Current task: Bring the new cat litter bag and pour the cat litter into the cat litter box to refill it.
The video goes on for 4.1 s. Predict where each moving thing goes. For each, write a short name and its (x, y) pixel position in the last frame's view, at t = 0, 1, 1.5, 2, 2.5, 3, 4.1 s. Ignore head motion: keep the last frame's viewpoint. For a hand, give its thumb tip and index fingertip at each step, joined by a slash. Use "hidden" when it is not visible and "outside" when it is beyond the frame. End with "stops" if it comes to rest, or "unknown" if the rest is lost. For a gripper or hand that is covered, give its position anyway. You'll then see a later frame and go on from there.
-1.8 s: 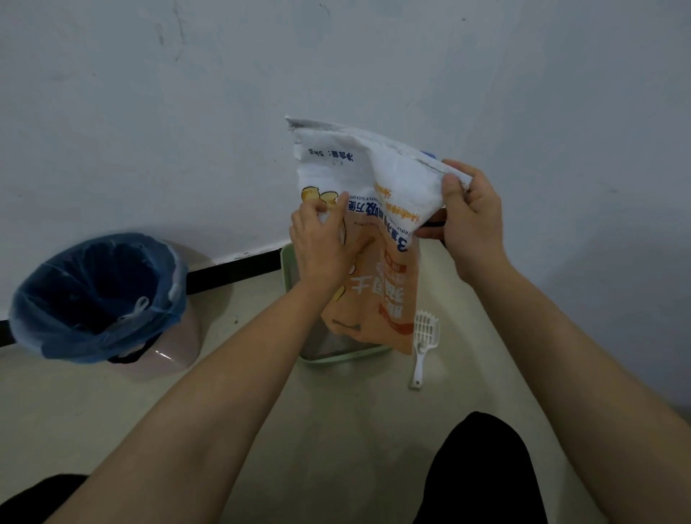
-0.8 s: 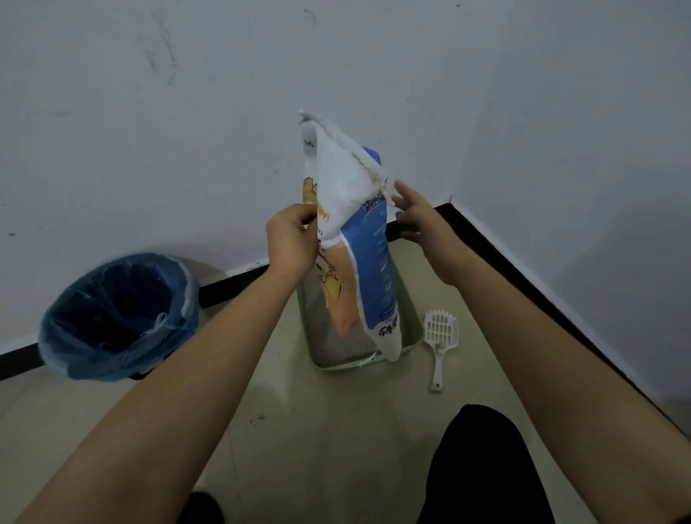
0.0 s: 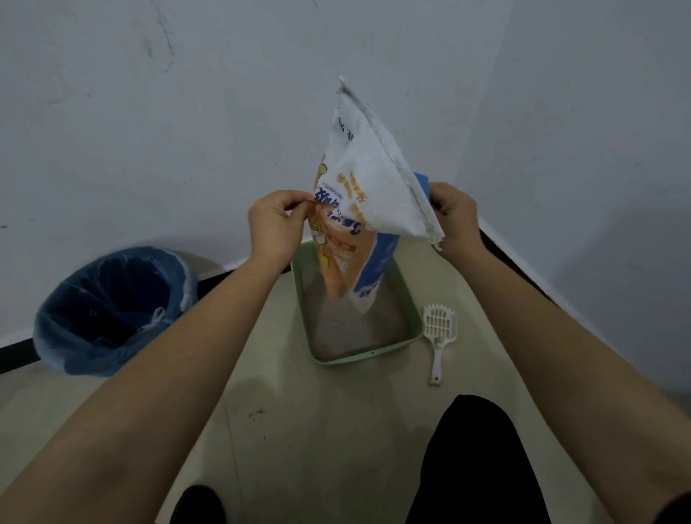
orange, white and blue cat litter bag: (365, 205) (315, 172) outside hidden hidden hidden hidden
left hand: (304, 201)/(309, 196) (263, 181)/(267, 176) outside unknown
right hand: (423, 197)/(410, 191) (371, 185)/(355, 175) unknown

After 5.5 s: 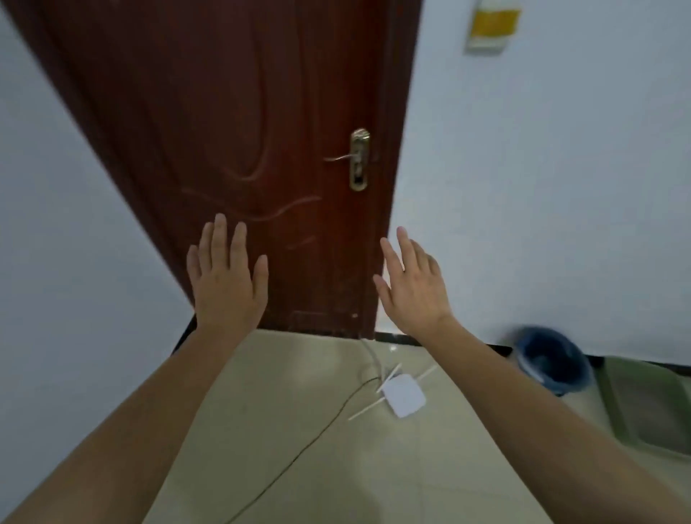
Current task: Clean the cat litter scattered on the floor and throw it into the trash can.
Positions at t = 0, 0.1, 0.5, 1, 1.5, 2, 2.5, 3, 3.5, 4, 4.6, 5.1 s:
left hand: (262, 258)/(241, 229) (358, 220)/(341, 190) (563, 232)/(559, 206) outside outside (674, 400)/(655, 385) (591, 461)/(577, 445) (576, 422)/(565, 408) (572, 397)/(559, 383) (549, 389)/(538, 377) (573, 411)/(572, 400) (568, 375)/(565, 369)
right hand: (378, 274)/(391, 240) (465, 252)/(483, 219) (652, 291)/(689, 267) outside outside outside (628, 482)/(632, 470) (603, 441)/(609, 427) (587, 445)/(589, 427) (589, 417)/(599, 406) stops

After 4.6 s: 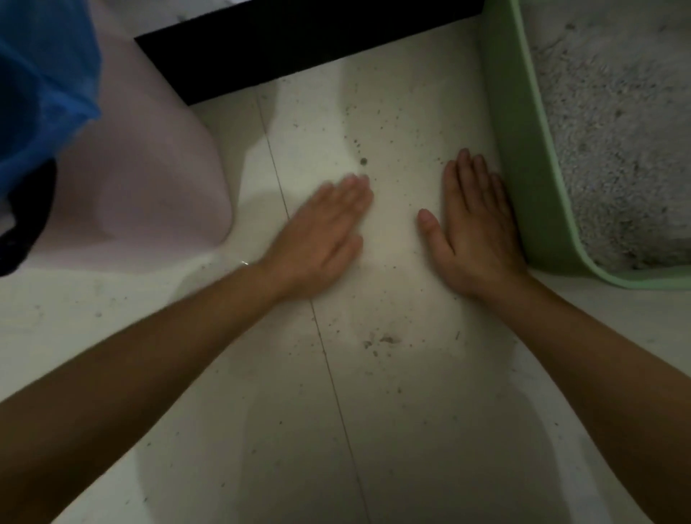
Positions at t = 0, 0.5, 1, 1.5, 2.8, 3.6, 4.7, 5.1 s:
small pile of grey cat litter granules: (381, 341) (381, 341) (383, 326) (371, 311) (343, 331) (354, 323) (380, 342) (376, 346)
left hand: (361, 232)/(366, 187) (345, 96)/(350, 76) (384, 239)/(398, 195) (275, 333)/(258, 280) (204, 366)/(171, 331) (426, 343)/(437, 310) (233, 353)/(229, 304) (228, 344)/(219, 297)
right hand: (423, 210)/(456, 159) (431, 209)/(458, 158) (439, 205)/(456, 159) (368, 195)/(378, 149) (355, 367)/(366, 287) (463, 375)/(522, 317) (331, 468)/(359, 377) (352, 506)/(320, 428)

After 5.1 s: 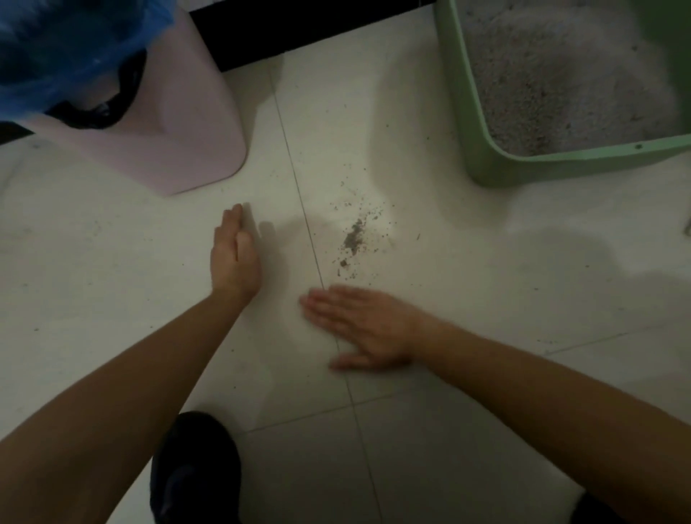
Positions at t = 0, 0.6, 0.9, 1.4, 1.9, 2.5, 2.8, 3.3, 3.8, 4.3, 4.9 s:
small pile of grey cat litter granules: (353, 240) (364, 218) (379, 225) (356, 225) (361, 229) (349, 231) (349, 235) (372, 236) (379, 231) (365, 232) (365, 232)
left hand: (240, 231)/(235, 207) (349, 181)/(346, 147) (367, 240)/(375, 200) (313, 230)/(293, 198) (315, 236)/(298, 200) (278, 247)/(262, 211) (298, 243)/(288, 213) (377, 249)/(362, 229) (359, 247)/(361, 237) outside outside
right hand: (331, 358)/(309, 304) (421, 242)/(450, 191) (410, 213)/(438, 167) (357, 235)/(370, 186) (363, 255)/(382, 202) (349, 233)/(351, 227) (375, 243)/(361, 236) (421, 212)/(416, 213) (422, 209)/(417, 210) outside/(337, 32) outside

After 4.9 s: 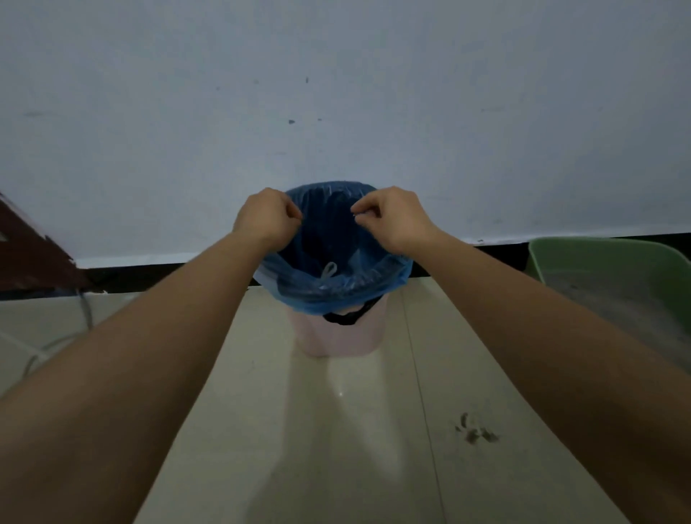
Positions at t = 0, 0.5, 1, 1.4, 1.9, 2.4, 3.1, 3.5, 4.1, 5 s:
small pile of grey cat litter granules: (474, 430) (474, 430) (474, 430) (476, 430) (465, 428) (468, 427) (498, 442) (486, 440) stops
left hand: (293, 222)/(297, 217) (414, 225)/(425, 208) (466, 439)/(452, 398) (453, 446)/(444, 407) (420, 419)/(414, 398) (449, 432)/(439, 420) (490, 451)/(485, 447) (466, 394)/(469, 393) (335, 250)/(323, 222) (424, 444)/(427, 427)
right hand: (360, 215)/(354, 209) (460, 287)/(451, 278) (519, 469)/(532, 427) (495, 464)/(495, 426) (466, 437)/(465, 417) (486, 449)/(482, 443) (547, 439)/(542, 436) (525, 389)/(520, 389) (393, 222)/(398, 240) (494, 478)/(499, 433)

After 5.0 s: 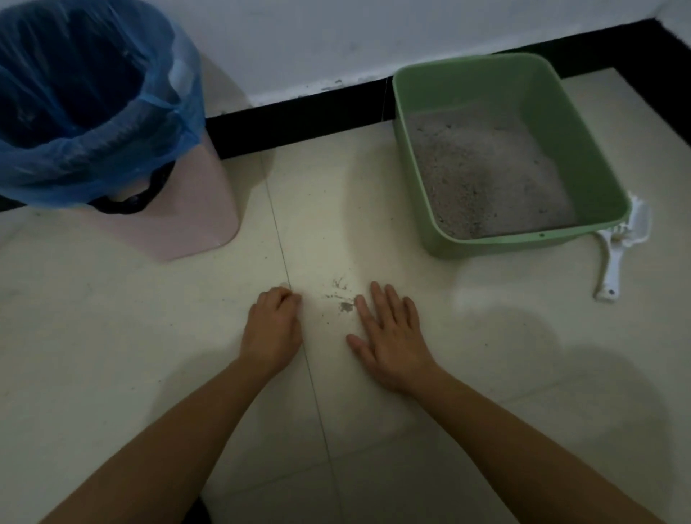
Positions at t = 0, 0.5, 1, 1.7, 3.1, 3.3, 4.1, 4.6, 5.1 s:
left hand: (288, 320)/(293, 304) (287, 302)/(293, 295) (291, 300)/(296, 291) (334, 300)/(328, 301) (57, 44)/(46, 9) (252, 169)/(251, 146) (324, 338)/(315, 303) (297, 312)/(289, 280) (322, 329)/(329, 294)
right hand: (352, 333)/(361, 292) (344, 314)/(345, 293) (338, 305)/(343, 302) (389, 295)/(391, 295) (216, 59)/(215, 39) (326, 196)/(326, 178) (349, 318)/(358, 278) (337, 320)/(326, 287) (353, 321)/(347, 287)

